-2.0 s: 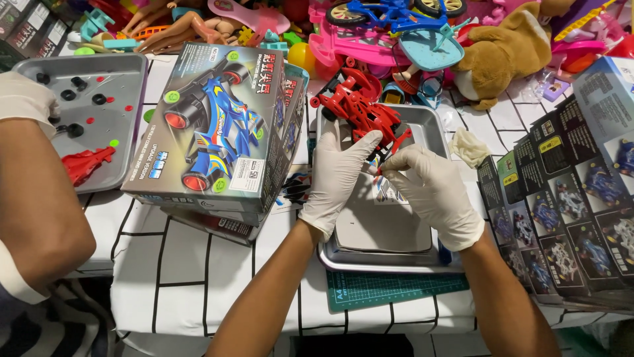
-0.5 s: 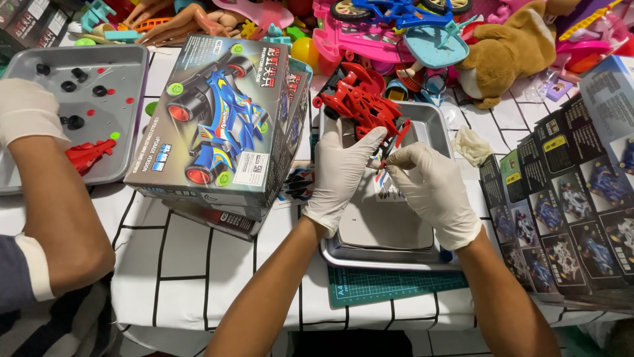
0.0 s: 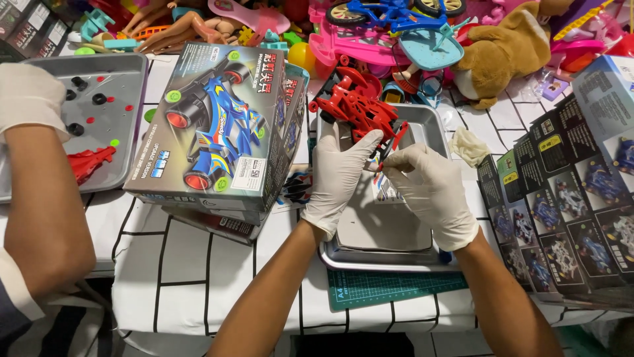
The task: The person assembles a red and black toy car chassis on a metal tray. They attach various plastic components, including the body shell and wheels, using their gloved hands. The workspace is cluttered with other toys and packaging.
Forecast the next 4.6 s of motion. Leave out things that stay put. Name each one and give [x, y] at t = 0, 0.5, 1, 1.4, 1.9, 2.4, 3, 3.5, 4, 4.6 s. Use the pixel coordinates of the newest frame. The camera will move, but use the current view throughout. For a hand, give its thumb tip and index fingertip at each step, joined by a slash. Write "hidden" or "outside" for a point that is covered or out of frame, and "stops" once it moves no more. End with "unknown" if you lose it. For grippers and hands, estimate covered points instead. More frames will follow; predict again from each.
right hand: [385, 165]/[385, 164] [389, 165]/[383, 164] [389, 165]/[382, 161] [394, 164]/[385, 162] [391, 162]/[384, 164] [392, 164]/[385, 166] [393, 163]/[386, 167] [396, 161]/[391, 160] [396, 162]/[387, 164] [352, 224]/[358, 220]

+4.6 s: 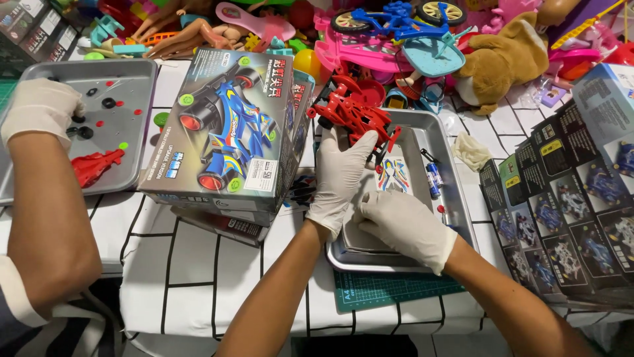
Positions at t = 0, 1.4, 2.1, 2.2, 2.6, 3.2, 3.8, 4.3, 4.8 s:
red and black toy car: [355, 115] [359, 139] [365, 140] [366, 142] stops
left hand: [375, 133]/[347, 114] [389, 132]/[380, 137] [385, 137]/[375, 141] [385, 137]/[376, 141] [386, 139]/[375, 142] [385, 138]/[373, 141] [384, 138]/[373, 139] [383, 138]/[371, 138] [378, 138]/[367, 138]
right hand: [357, 226]/[363, 221] [412, 145]/[416, 129] [408, 142]/[413, 133] [409, 145]/[411, 133] [413, 145]/[411, 136] [413, 144]/[413, 136] [414, 146]/[414, 141] [417, 139]/[418, 133] [415, 144]/[412, 137]

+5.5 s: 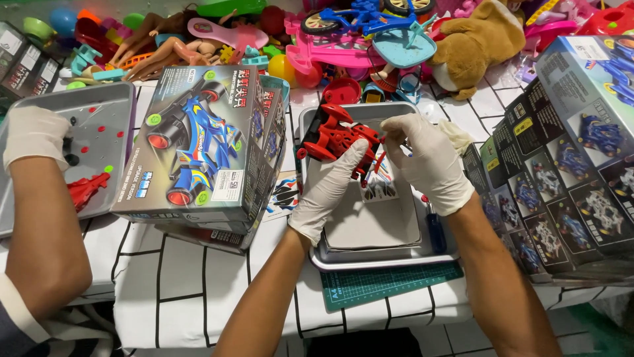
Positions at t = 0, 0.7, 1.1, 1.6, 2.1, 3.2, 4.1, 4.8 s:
red and black toy car: [341, 142] [326, 137] [326, 139] [333, 141] [351, 151] [378, 163] stops
left hand: [350, 138]/[341, 138] [345, 128]/[336, 127] [355, 137]/[342, 129] [346, 127]/[339, 132] [371, 140]/[363, 138] [397, 173]/[384, 114] stops
right hand: [390, 140]/[381, 126] [389, 137]/[388, 126] [378, 133]/[375, 140] [393, 119]/[384, 118] [391, 124]/[386, 120] [388, 124]/[402, 112] [390, 125]/[399, 116] [393, 121]/[397, 115]

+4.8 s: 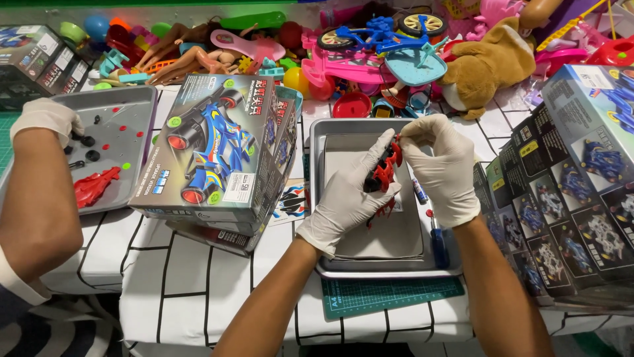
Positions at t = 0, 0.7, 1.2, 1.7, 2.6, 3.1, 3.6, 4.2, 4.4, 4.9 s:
red and black toy car: [383, 173] [384, 172] [385, 172] [385, 172] [386, 172] [381, 172] [385, 173] [348, 164] [350, 168] [355, 167]
left hand: [404, 187]/[397, 129] [401, 188]/[396, 129] [400, 190]/[395, 133] [404, 188]/[396, 129] [402, 186]/[396, 126] [401, 183]/[392, 125] [402, 187]/[397, 130] [360, 147]/[345, 137] [357, 150]/[341, 142] [364, 153]/[350, 143]
right hand: [402, 136]/[406, 130] [406, 138]/[406, 131] [407, 138]/[404, 133] [409, 133]/[404, 126] [407, 135]/[407, 122] [407, 135]/[412, 117] [406, 137]/[408, 123] [409, 218]/[412, 218] [405, 209]/[405, 217] [404, 217]/[405, 213]

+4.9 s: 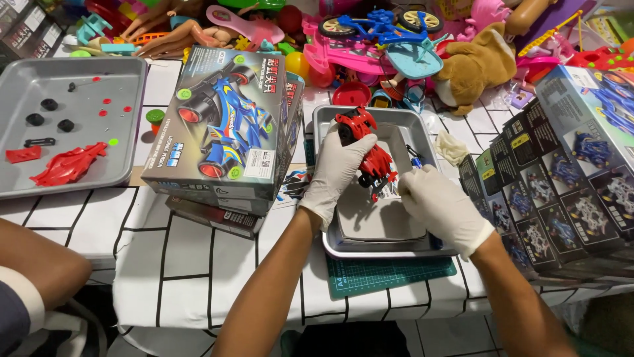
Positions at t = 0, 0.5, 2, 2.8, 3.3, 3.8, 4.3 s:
red and black toy car: [367, 151] [366, 150] [384, 165] stops
left hand: [377, 137]/[362, 126] [372, 135]/[355, 119] [396, 156]/[382, 109] stops
right hand: [407, 201]/[409, 197] [409, 148]/[407, 137] [384, 128]/[387, 119] [393, 125]/[393, 122] stops

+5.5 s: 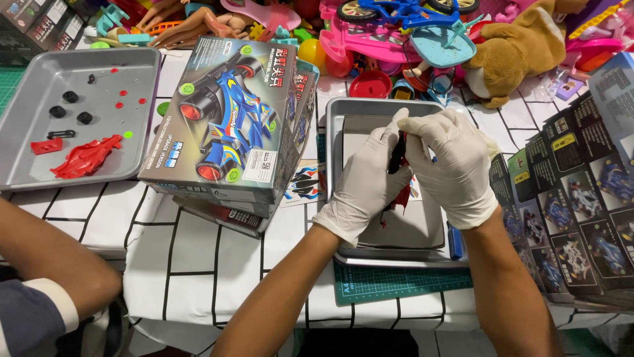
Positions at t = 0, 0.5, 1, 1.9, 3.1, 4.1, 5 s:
red and black toy car: [398, 171] [398, 169] [400, 171] [401, 173] [405, 176] [385, 194] [389, 207]
shallow gray cardboard box: [392, 183] [392, 183] [392, 183] [392, 183] [392, 183] [392, 182] [407, 199]
left hand: [411, 165]/[402, 109] [416, 160]/[409, 118] [419, 158]/[408, 114] [417, 160]/[403, 105] [425, 160]/[418, 122] [392, 169]/[370, 132] [379, 167]/[368, 128]
right hand: [414, 125]/[402, 128] [415, 126]/[404, 119] [410, 127]/[406, 111] [417, 128]/[412, 110] [416, 127]/[413, 110] [426, 151]/[411, 114] [464, 183]/[464, 131]

